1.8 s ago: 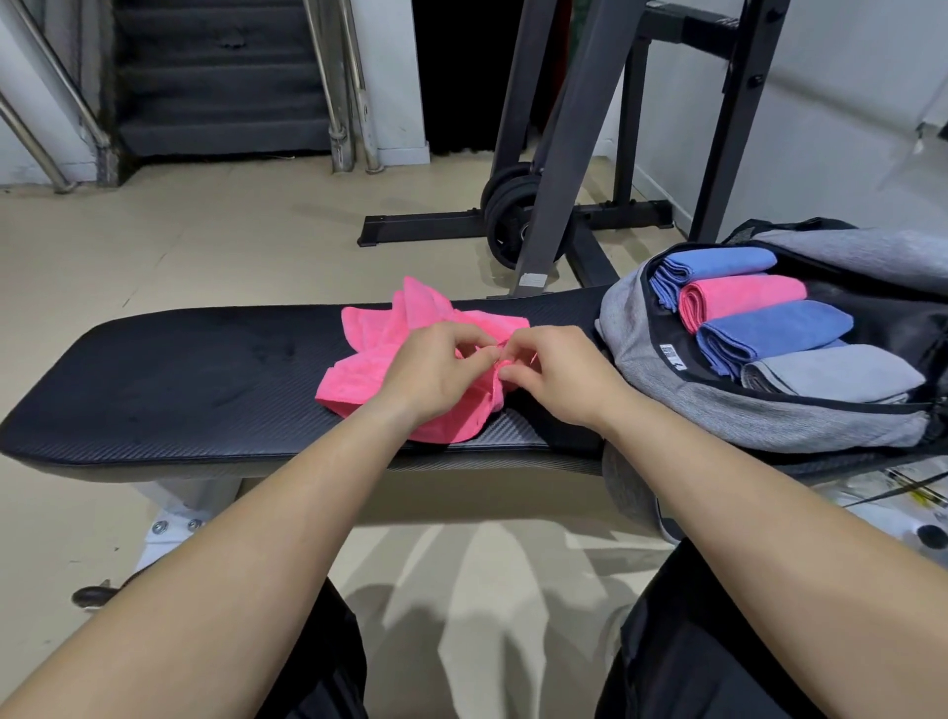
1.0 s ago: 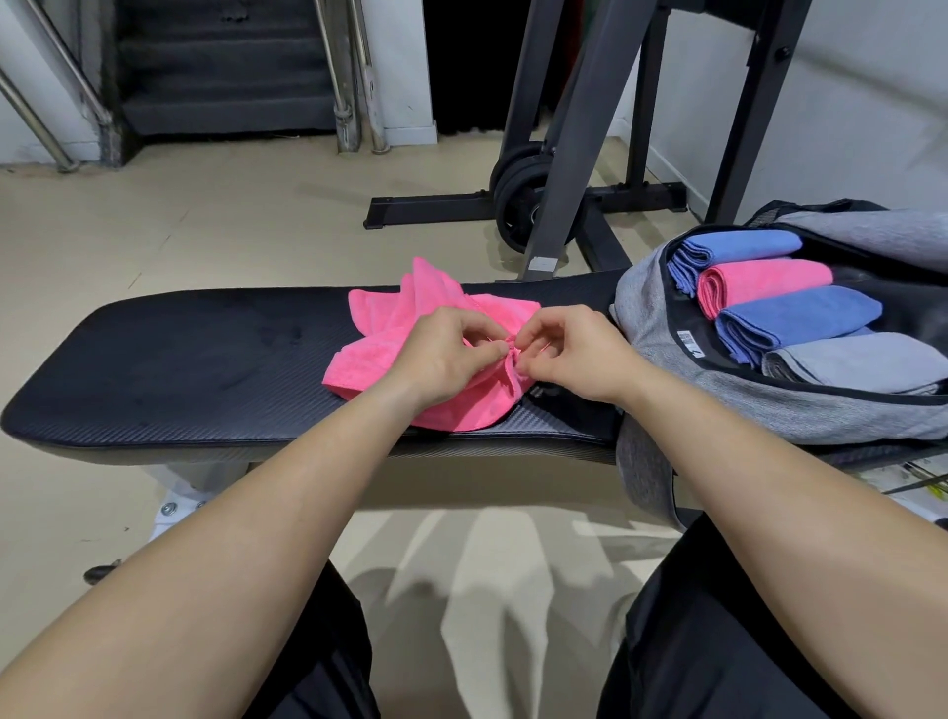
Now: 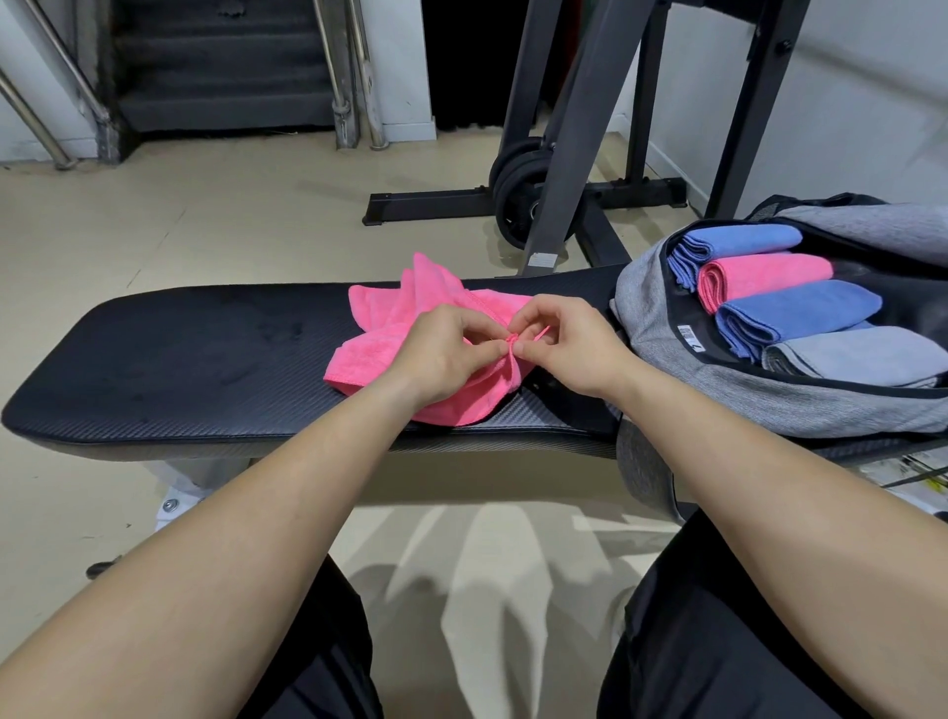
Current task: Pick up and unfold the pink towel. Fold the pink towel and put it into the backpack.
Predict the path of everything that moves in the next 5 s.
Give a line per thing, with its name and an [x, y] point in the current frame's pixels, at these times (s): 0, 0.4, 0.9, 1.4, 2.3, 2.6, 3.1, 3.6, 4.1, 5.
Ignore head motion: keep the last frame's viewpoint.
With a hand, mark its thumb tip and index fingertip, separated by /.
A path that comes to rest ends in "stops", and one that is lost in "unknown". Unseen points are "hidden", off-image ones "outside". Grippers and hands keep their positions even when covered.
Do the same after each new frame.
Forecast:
pink towel: [431, 341] [433, 328] [408, 294] [421, 270] [437, 242] [440, 242] [431, 170] [448, 367] [445, 354] [453, 343]
left hand: [504, 346]/[512, 342] [455, 370]/[460, 363] [268, 345]/[289, 332] [256, 295]/[262, 286] [184, 29]/[207, 54] [158, 14]/[182, 45] outside/[238, 15] [312, 403]/[317, 421] [314, 329]/[320, 343] [377, 291]/[377, 301]
right hand: [514, 349]/[513, 339] [519, 318]/[525, 315] [494, 198]/[496, 200] [557, 170]/[554, 172] [635, 44]/[631, 48] [636, 34]/[629, 45] [625, 31]/[620, 23] [594, 395]/[594, 394] [569, 323]/[558, 320] [537, 285]/[539, 295]

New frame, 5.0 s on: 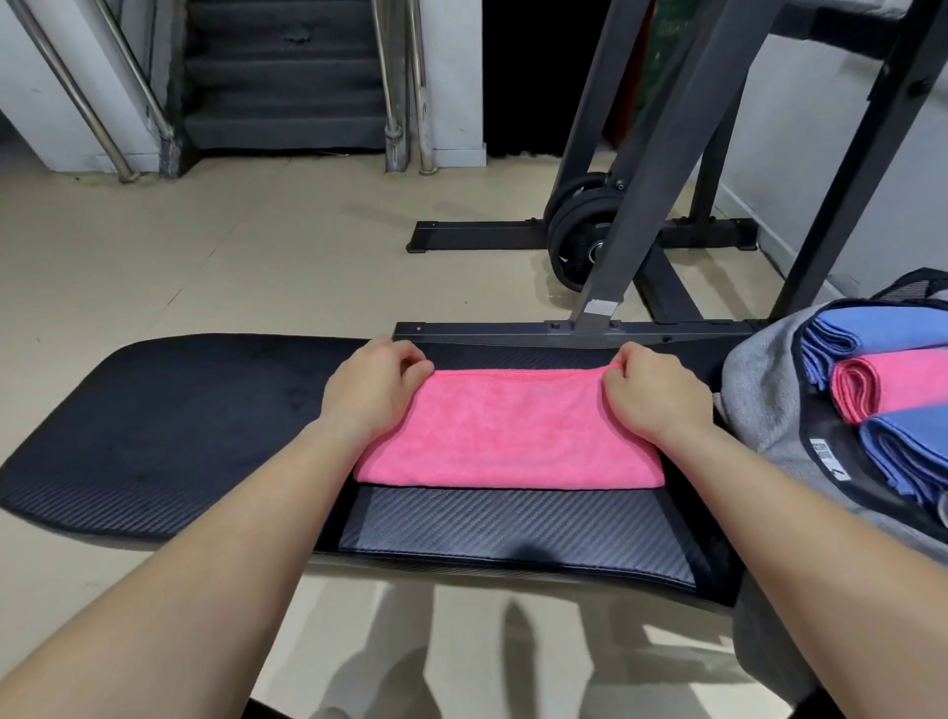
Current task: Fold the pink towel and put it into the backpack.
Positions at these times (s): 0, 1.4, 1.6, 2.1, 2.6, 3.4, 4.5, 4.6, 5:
pink towel: [511, 428] [507, 468] [489, 473] [494, 469] [474, 420] [513, 430] [519, 437] [519, 441] [515, 452]
left hand: [425, 359]/[425, 369] [447, 456]/[432, 399] [387, 443]/[367, 403] [391, 432]/[371, 432] [433, 342]/[420, 336] [569, 415]/[559, 431] [510, 453]/[500, 390] [502, 442]/[491, 384] [514, 447]/[494, 393]
right hand: [620, 366]/[619, 376] [558, 465]/[581, 397] [535, 477]/[532, 403] [520, 494]/[516, 424] [447, 460]/[454, 399] [577, 465]/[576, 403] [536, 434]/[542, 378] [535, 442]/[551, 386] [526, 444]/[511, 392]

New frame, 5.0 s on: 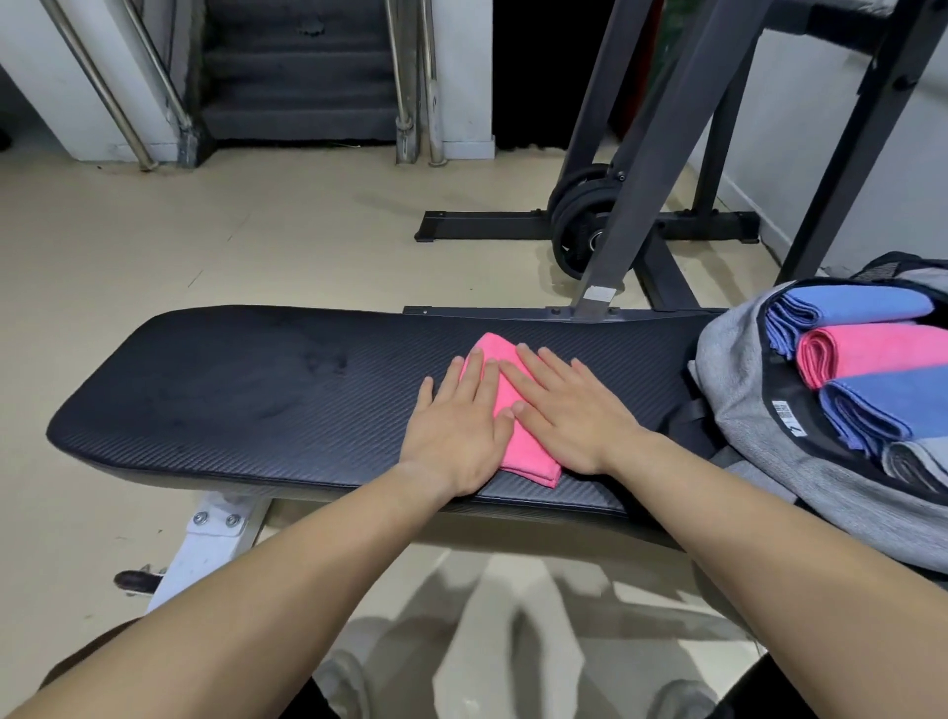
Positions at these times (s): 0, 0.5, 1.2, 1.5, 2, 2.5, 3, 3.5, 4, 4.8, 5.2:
pink towel: [507, 408] [516, 437] [532, 439] [525, 427] [520, 419] [514, 440] [512, 455] stops
left hand: [506, 403]/[490, 357] [477, 398]/[457, 352] [494, 387]/[484, 378] [480, 372]/[475, 363] [468, 375]/[472, 371] [460, 430]/[456, 423] [469, 474]/[465, 471] [497, 372]/[493, 370] [496, 400]/[485, 406] [493, 408]/[474, 377] [490, 414]/[478, 379]
right hand: [516, 400]/[505, 355] [520, 438]/[536, 386] [557, 439]/[546, 352] [552, 407]/[561, 384] [556, 391]/[556, 376] [566, 438]/[566, 422] [521, 419]/[570, 447] [504, 444]/[551, 431] [527, 382]/[529, 388] [518, 408]/[520, 372] [525, 415]/[516, 383]

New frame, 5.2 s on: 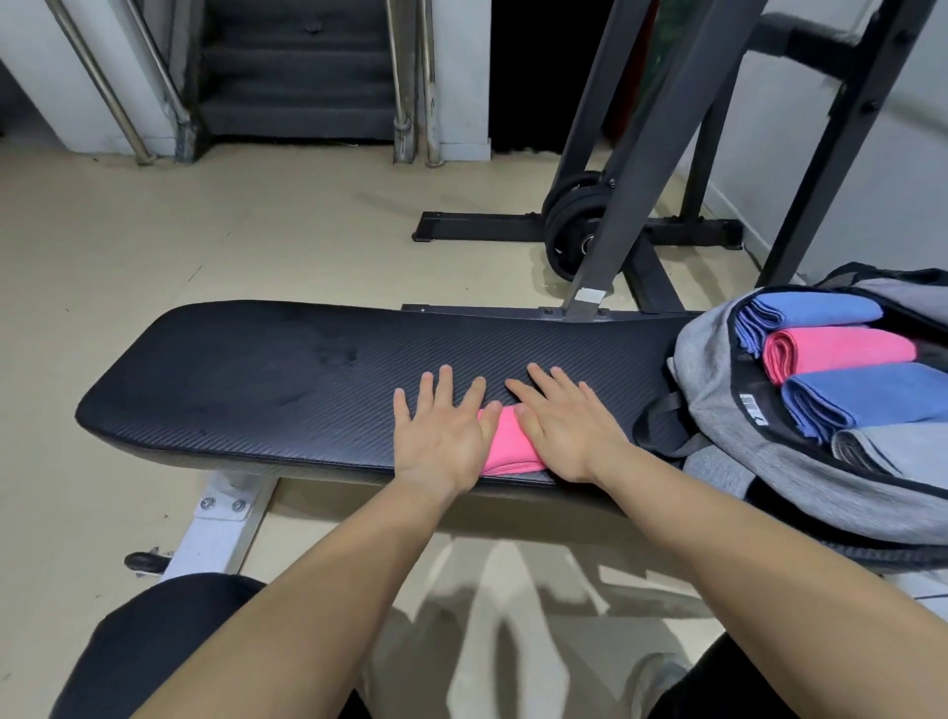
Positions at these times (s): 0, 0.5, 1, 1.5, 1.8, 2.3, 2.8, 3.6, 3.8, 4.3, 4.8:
pink towel: [508, 440] [501, 441] [517, 446] [511, 444] [564, 468] [732, 407] [850, 358] [788, 377] [776, 380] [781, 386] [789, 395]
gray and black backpack: [841, 408] [841, 408] [841, 408] [841, 408] [841, 408] [841, 408] [841, 408] outside outside outside outside
left hand: [489, 402]/[478, 372] [481, 388]/[471, 379] [490, 388]/[468, 387] [514, 424]/[480, 408] [555, 460]/[528, 434] [722, 397]/[690, 401] [770, 380]/[749, 379] [727, 377]/[738, 368] [713, 372]/[723, 362] [733, 364]/[735, 366] [758, 374]/[758, 382]
right hand: [520, 404]/[513, 376] [517, 386]/[522, 361] [525, 383]/[525, 371] [514, 420]/[524, 410] [571, 469]/[583, 432] [733, 393]/[741, 373] [833, 326]/[851, 294] [750, 351]/[793, 352] [762, 398]/[783, 374] [771, 389]/[790, 362] [797, 419]/[774, 406]

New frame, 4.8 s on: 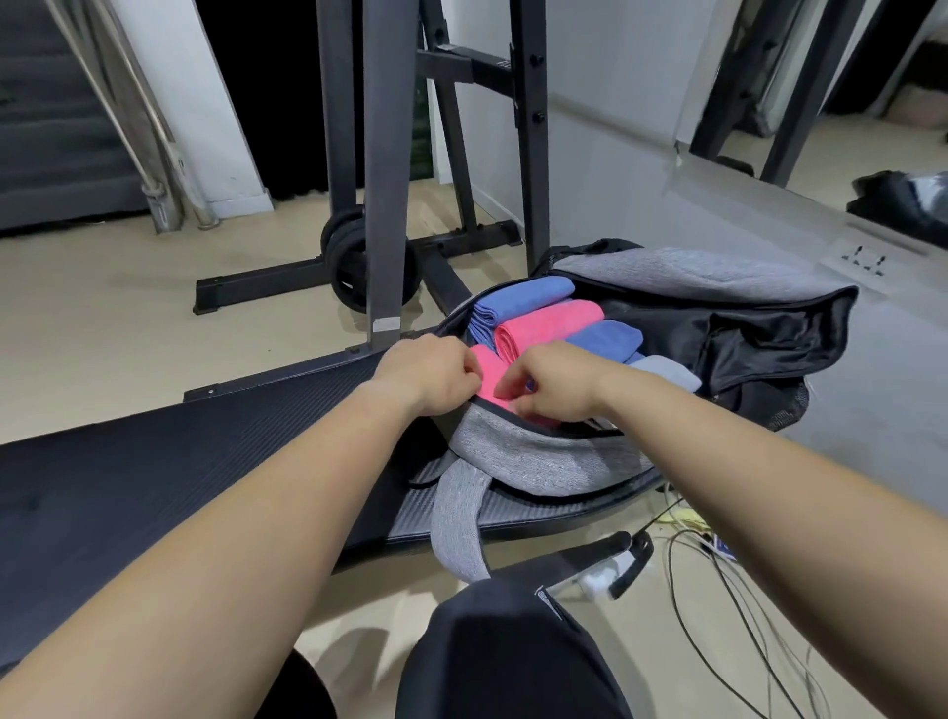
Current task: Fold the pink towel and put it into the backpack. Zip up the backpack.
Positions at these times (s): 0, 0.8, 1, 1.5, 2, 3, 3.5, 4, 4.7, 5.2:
gray and black backpack: [644, 363] [639, 368] [639, 368] [639, 368] [639, 368] [639, 368] [639, 368] [636, 370] [630, 372] [605, 383]
left hand: [474, 375]/[483, 381] [504, 413]/[490, 361] [510, 403]/[494, 356] [509, 314]/[506, 303] [518, 365]/[516, 319] [493, 389]/[481, 349] [652, 301]/[644, 267] [714, 283]/[705, 279] [550, 263]/[538, 217] [451, 374]/[453, 368]
right hand: [516, 405]/[502, 398] [513, 401]/[528, 339] [511, 390]/[527, 328] [500, 383]/[531, 307] [505, 405]/[525, 326] [503, 395]/[516, 349] [748, 322]/[769, 279] [789, 303]/[800, 279] [567, 225]/[607, 263] [465, 415]/[488, 432]

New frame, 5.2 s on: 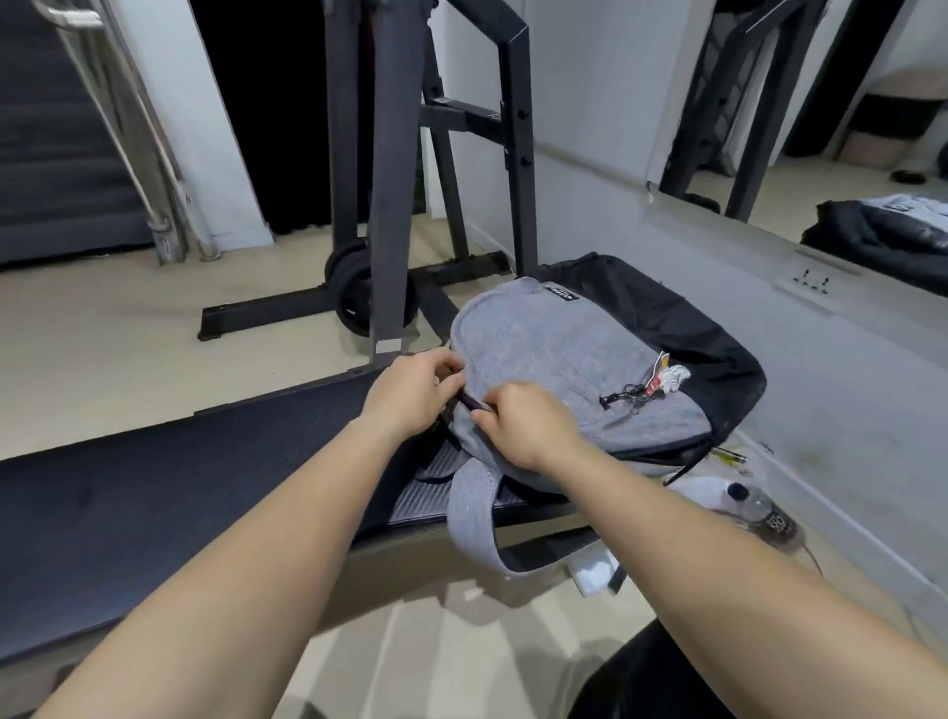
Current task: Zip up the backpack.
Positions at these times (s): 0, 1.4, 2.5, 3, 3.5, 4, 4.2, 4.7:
gray and black backpack: [592, 378] [612, 371] [615, 373] [610, 372] [602, 381] [594, 386] [587, 375] [583, 383]
left hand: [461, 375]/[463, 371] [662, 446]/[665, 435] [702, 448]/[698, 438] [624, 445]/[624, 445] [568, 447]/[571, 450] [465, 407]/[468, 410] [461, 398]/[463, 400] [431, 353]/[433, 354]
right hand: [475, 408]/[494, 424] [713, 457]/[711, 455] [702, 448]/[706, 424] [705, 436]/[700, 428] [626, 443]/[624, 435] [483, 423]/[499, 401] [493, 418]/[506, 403] [442, 381]/[474, 369]

